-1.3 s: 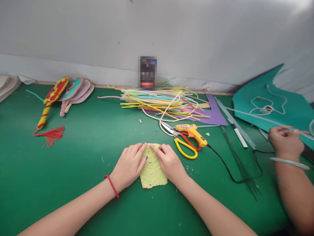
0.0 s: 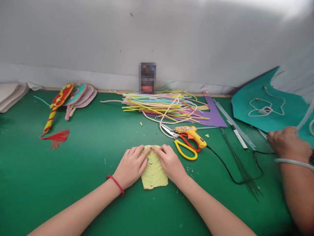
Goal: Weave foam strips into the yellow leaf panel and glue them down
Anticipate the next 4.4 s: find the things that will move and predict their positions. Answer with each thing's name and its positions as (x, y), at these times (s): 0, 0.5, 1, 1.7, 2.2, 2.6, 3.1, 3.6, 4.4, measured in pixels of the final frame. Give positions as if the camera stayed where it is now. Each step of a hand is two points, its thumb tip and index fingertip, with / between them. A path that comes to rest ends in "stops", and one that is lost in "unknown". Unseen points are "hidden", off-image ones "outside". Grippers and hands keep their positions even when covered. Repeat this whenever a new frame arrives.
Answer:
pale pink fuzzy strip: (166, 113) (166, 113) (166, 113) (166, 113) (166, 113) (166, 113) (166, 113) (165, 114) (188, 125)
left hand: (146, 159)/(151, 150) (140, 153)/(137, 152) (139, 148)/(139, 145) (147, 158)/(148, 147) (147, 157)/(149, 149) (148, 158)/(149, 148) (141, 151)/(141, 149) (141, 151)/(140, 150) (142, 144)/(144, 136)
right hand: (159, 153)/(150, 147) (196, 137)/(200, 137) (198, 135)/(200, 137) (159, 153)/(153, 147) (159, 153)/(151, 146) (159, 153)/(151, 147) (166, 134)/(166, 135) (157, 123)/(159, 118) (180, 133)/(179, 134)

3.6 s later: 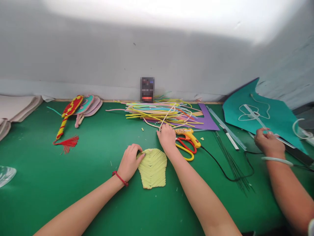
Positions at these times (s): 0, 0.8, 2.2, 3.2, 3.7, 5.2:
pale pink fuzzy strip: (163, 121) (182, 129) (174, 130) (172, 129) (172, 132) (172, 138)
left hand: (143, 154)/(143, 153) (145, 147)/(146, 140) (151, 144)/(150, 144) (150, 142)/(150, 145) (151, 143)/(150, 144) (152, 160)/(154, 163)
right hand: (157, 128)/(159, 124) (177, 136)/(176, 137) (169, 142)/(169, 145) (167, 143)/(168, 146) (168, 144)/(168, 145) (160, 160)/(157, 160)

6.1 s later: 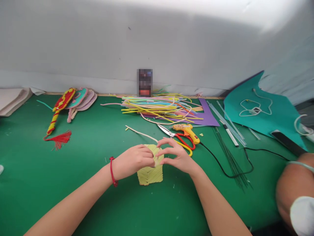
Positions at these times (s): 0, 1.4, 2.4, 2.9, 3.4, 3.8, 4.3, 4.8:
pale pink fuzzy strip: (149, 136) (160, 128) (158, 126) (175, 123) (159, 122) (152, 126) (148, 127) (146, 125)
left hand: (154, 163)/(152, 169) (156, 153)/(154, 163) (151, 148)/(147, 157) (145, 148)/(139, 144) (147, 153)/(148, 146) (151, 152)/(151, 148) (152, 155)/(152, 150) (153, 152)/(152, 151)
right hand: (159, 162)/(156, 156) (160, 145)/(161, 149) (157, 149)/(157, 152) (167, 139)/(164, 142) (163, 141)/(166, 139) (154, 145)/(157, 145) stops

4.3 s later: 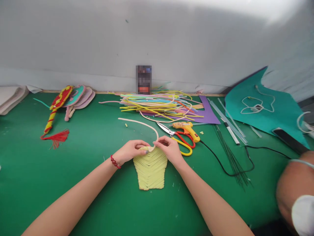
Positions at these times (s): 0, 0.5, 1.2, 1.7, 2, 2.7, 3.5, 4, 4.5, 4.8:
pale pink fuzzy strip: (147, 125) (145, 124) (153, 120) (153, 122) (154, 121) (161, 122) (157, 123) stops

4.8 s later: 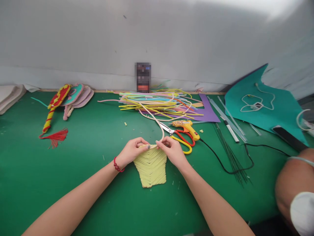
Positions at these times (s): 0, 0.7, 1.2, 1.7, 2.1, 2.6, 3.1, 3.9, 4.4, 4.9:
pale pink fuzzy strip: (156, 120) (145, 126) (149, 122) (152, 122) (152, 122) (149, 119) (150, 123) (147, 123) (140, 126) (143, 123)
right hand: (157, 142)/(159, 146) (153, 141)/(155, 144) (152, 145)/(153, 146) (152, 145)/(153, 147) (153, 144)/(153, 146) (151, 146)/(153, 147) stops

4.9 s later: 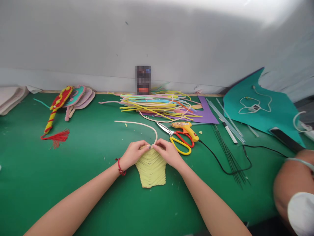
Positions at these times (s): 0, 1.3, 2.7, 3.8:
yellow woven leaf panel: (152, 167) (151, 165) (151, 163) (141, 153)
pale pink fuzzy strip: (144, 124) (145, 122) (150, 120) (141, 113)
scissors with red and yellow handles: (174, 136) (174, 136) (173, 135) (182, 150)
left hand: (151, 146)/(151, 150) (152, 148)/(151, 149) (150, 146)/(149, 148) (141, 137)/(139, 141)
right hand: (153, 146)/(154, 149) (156, 143)/(155, 146) (170, 139)/(168, 135) (176, 156)/(182, 157)

